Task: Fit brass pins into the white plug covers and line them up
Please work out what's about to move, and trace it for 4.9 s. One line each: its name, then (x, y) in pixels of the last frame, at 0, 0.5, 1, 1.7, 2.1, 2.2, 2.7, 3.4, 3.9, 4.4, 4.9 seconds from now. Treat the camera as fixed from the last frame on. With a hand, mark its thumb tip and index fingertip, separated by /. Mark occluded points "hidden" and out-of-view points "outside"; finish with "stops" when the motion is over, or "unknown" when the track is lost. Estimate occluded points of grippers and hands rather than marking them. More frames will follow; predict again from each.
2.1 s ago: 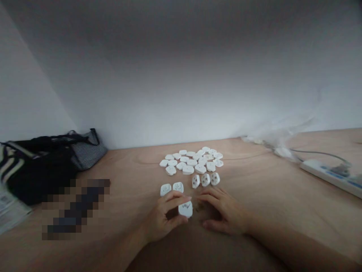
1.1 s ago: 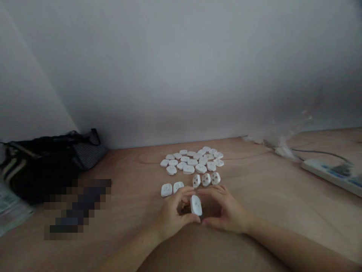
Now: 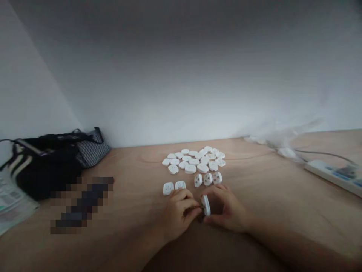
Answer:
white plug cover: (206, 206) (210, 200) (208, 202) (190, 183) stops
white plug cover: (198, 181) (198, 181) (198, 181) (198, 181) (198, 181) (199, 179) (207, 204) (206, 202) (203, 202) (212, 202) (214, 201)
left hand: (201, 209)/(200, 209) (176, 208)/(177, 208) (212, 216)/(207, 194) (195, 192)/(194, 179) (201, 192)/(200, 171) (203, 189)/(204, 171) (207, 215)/(206, 197) (210, 211)/(207, 203) (206, 213)/(201, 190) (213, 218)/(215, 193) (211, 208)/(210, 210)
right hand: (207, 221)/(204, 197) (209, 214)/(207, 192) (208, 214)/(211, 193) (210, 209)/(213, 193) (211, 210)/(213, 196) (211, 209)/(214, 196) (220, 204)/(219, 197) (221, 207)/(213, 200) (218, 211)/(209, 205) unknown

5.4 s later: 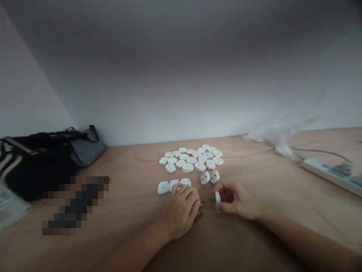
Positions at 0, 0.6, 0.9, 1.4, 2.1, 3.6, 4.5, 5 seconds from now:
white plug cover: (218, 199) (214, 204) (217, 200) (215, 208) (197, 181) stops
white plug cover: (205, 178) (205, 178) (205, 178) (205, 178) (205, 178) (181, 206) (209, 201) (202, 175)
left hand: (201, 203)/(203, 207) (209, 204)/(206, 205) (202, 208)/(198, 208) (214, 218)/(220, 201) (199, 187)/(200, 174) (183, 217)/(183, 207) (207, 213)/(215, 185) (203, 180)/(205, 170)
right hand: (217, 208)/(215, 197) (215, 216)/(212, 200) (220, 211)/(216, 194) (217, 220)/(211, 190) (217, 209)/(217, 202) (217, 213)/(215, 205) (206, 203)/(203, 196) (222, 180)/(221, 178)

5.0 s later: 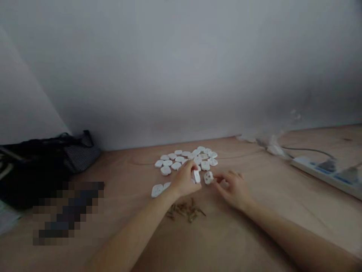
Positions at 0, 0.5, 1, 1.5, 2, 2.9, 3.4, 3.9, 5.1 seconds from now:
white plug cover: (196, 177) (206, 177) (198, 179) (200, 182) stops
white plug cover: (209, 178) (209, 178) (209, 178) (210, 177) (217, 193) (217, 197) (211, 195) (209, 195) (210, 189)
left hand: (197, 182)/(198, 173) (212, 188)/(208, 162) (208, 189)/(202, 173) (210, 191)/(201, 171) (176, 208)/(180, 205) (202, 216)/(200, 201) (177, 228)/(176, 201) (177, 226)/(181, 201) unknown
right hand: (215, 182)/(214, 179) (211, 179)/(214, 187) (216, 177)/(217, 182) (211, 177)/(215, 180) (214, 190)/(220, 182) (218, 203)/(215, 197) (213, 206)/(214, 188) (206, 202)/(215, 186) (208, 196)/(207, 183)

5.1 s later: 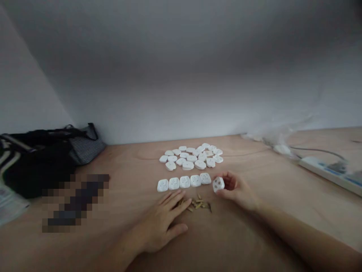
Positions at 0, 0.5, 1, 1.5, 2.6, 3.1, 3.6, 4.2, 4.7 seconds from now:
white plug cover: (218, 184) (212, 197) (212, 196) (218, 186) (217, 175) stops
bunch of brass pins: (197, 204) (197, 204) (197, 204) (197, 204) (197, 204) (199, 202) (197, 196) (192, 197) (192, 197)
right hand: (216, 192)/(215, 178) (214, 210)/(209, 187) (214, 209)/(213, 194) (218, 193)/(211, 179) (211, 196)/(205, 180) (214, 220)/(204, 179) (212, 205)/(205, 177) (218, 244)/(198, 204) (213, 236)/(197, 204)

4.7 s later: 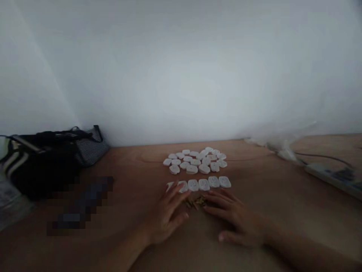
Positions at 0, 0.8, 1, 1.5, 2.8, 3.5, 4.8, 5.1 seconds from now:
white plug cover: (171, 187) (195, 199) (202, 200) (203, 201) (203, 204) stops
left hand: (186, 215)/(189, 192) (196, 209)/(193, 184) (204, 213)/(200, 183) (191, 207)/(192, 198) (187, 198)/(192, 199) (199, 204)/(202, 205) (190, 208)/(192, 210) (191, 208)/(194, 211)
right hand: (220, 243)/(203, 209) (203, 218)/(199, 191) (204, 219)/(200, 191) (206, 216)/(202, 196) (206, 220)/(201, 198) stops

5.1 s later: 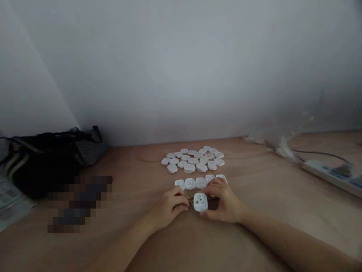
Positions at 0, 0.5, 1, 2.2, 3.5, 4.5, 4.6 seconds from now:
left hand: (188, 206)/(190, 209) (188, 206)/(189, 210) (187, 194)/(191, 193) (183, 203)/(187, 202) (181, 198)/(182, 200) (199, 216)/(198, 195) (199, 216)/(197, 195)
right hand: (203, 216)/(199, 197) (203, 217)/(200, 197) (202, 220)/(196, 198) (202, 222)/(198, 201) (204, 208)/(203, 192) (208, 210)/(208, 197) (210, 206)/(210, 198)

